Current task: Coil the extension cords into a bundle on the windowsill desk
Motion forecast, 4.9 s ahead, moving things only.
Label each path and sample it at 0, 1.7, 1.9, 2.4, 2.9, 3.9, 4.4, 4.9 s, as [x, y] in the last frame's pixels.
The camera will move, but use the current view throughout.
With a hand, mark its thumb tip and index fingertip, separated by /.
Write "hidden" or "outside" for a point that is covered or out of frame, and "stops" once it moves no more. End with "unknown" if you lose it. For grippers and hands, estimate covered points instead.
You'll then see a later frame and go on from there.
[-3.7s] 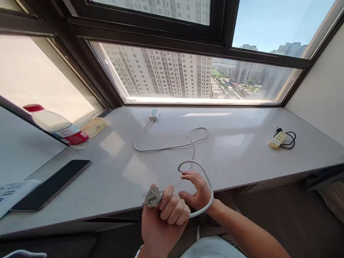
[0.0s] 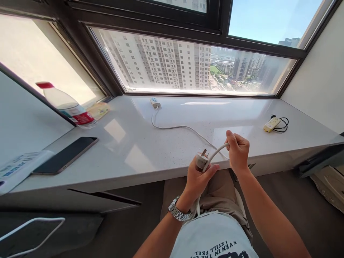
white power strip with white cord: [155, 103] [184, 110] [184, 110] [188, 113] [192, 116] stops
left hand: [218, 164]/[207, 169] [105, 138]/[78, 148] [138, 127]/[126, 131] [160, 142]/[162, 131] [180, 177]/[188, 147] [175, 114]/[175, 124] [192, 125]/[190, 131] [216, 139]/[210, 137]
right hand: [227, 130]/[228, 148] [228, 144]/[236, 149] [224, 145]/[236, 151] [235, 136]/[241, 145] [255, 123]/[255, 131] [226, 152]/[230, 158] [228, 169]/[241, 169] [218, 134]/[220, 141]

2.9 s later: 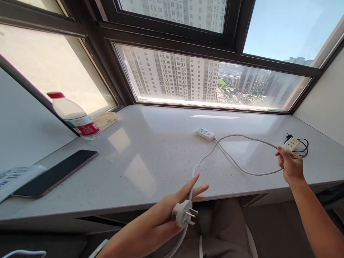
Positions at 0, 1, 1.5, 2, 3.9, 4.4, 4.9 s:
white power strip with white cord: [205, 134] [206, 134] [207, 135] [206, 135] [218, 149] [219, 148] [222, 147]
left hand: [186, 222]/[199, 176] [188, 135]/[186, 146] [204, 145]/[202, 152] [234, 167]/[225, 162] [204, 137]/[200, 135] [204, 139]/[203, 143] [203, 143]/[203, 149]
right hand: [276, 147]/[276, 156] [242, 182]/[246, 189] [250, 215]/[267, 216] [239, 164]/[238, 170] [232, 145]/[232, 155] [226, 153]/[223, 168] [214, 162]/[211, 178]

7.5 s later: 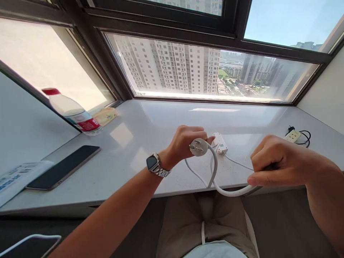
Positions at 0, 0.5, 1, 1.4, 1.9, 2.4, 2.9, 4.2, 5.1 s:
white power strip with white cord: [220, 143] [222, 143] [230, 149] [228, 152] [230, 148] [237, 153] [232, 157] [223, 169] hidden
left hand: [216, 142]/[197, 146] [182, 116]/[171, 126] [225, 153]/[207, 152] [247, 158]/[229, 151] [161, 96]/[164, 125] unknown
right hand: [256, 187]/[273, 185] [261, 124]/[258, 125] [248, 183]/[245, 190] [231, 150]/[239, 158] [249, 145]/[247, 153] [227, 151]/[233, 158] [227, 151]/[235, 161] [226, 173]/[217, 162] unknown

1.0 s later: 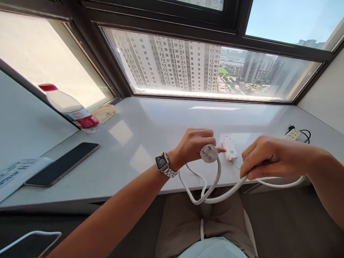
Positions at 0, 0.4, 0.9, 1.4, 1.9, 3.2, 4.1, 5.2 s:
white power strip with white cord: [230, 148] [228, 150] [230, 147] [237, 152] [232, 156] [223, 168] hidden [269, 130]
left hand: [225, 152]/[207, 150] [247, 157]/[229, 150] [160, 93]/[163, 123] unknown
right hand: [248, 182]/[244, 188] [231, 149]/[239, 157] [249, 143]/[247, 152] [226, 149]/[233, 157] [227, 149]/[235, 159] [225, 171]/[216, 161] unknown

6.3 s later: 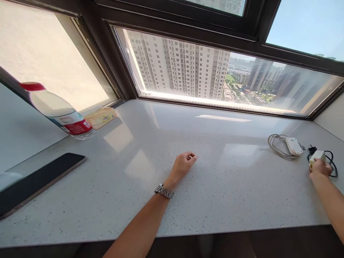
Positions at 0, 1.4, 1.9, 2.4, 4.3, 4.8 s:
white power strip with white cord: [293, 146] [293, 146] [293, 146] [293, 146] hidden [270, 144]
yellow power strip with black cord: [317, 159] [272, 173] [326, 184] outside [334, 177] [342, 179]
left hand: [198, 156]/[195, 162] [189, 127]/[189, 131] [171, 135]/[170, 134] [168, 131]/[171, 135] [175, 135]/[175, 140] [175, 135]/[175, 141]
right hand: [313, 156]/[317, 152] [281, 184]/[271, 167] [332, 193]/[328, 183] [309, 163]/[312, 158] unknown

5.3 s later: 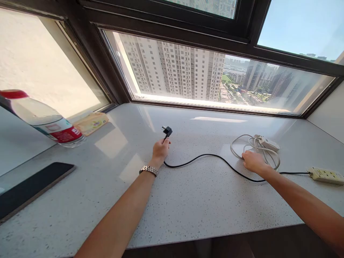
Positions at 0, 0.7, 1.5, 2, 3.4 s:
left hand: [169, 138]/[170, 144] [176, 137]/[172, 145] [206, 143]/[204, 151] [204, 149]/[206, 152] [219, 161]/[219, 160]
right hand: [243, 160]/[244, 159] [260, 136]/[262, 135] [238, 181]/[234, 180] [213, 157]/[216, 158] [220, 149]/[213, 156]

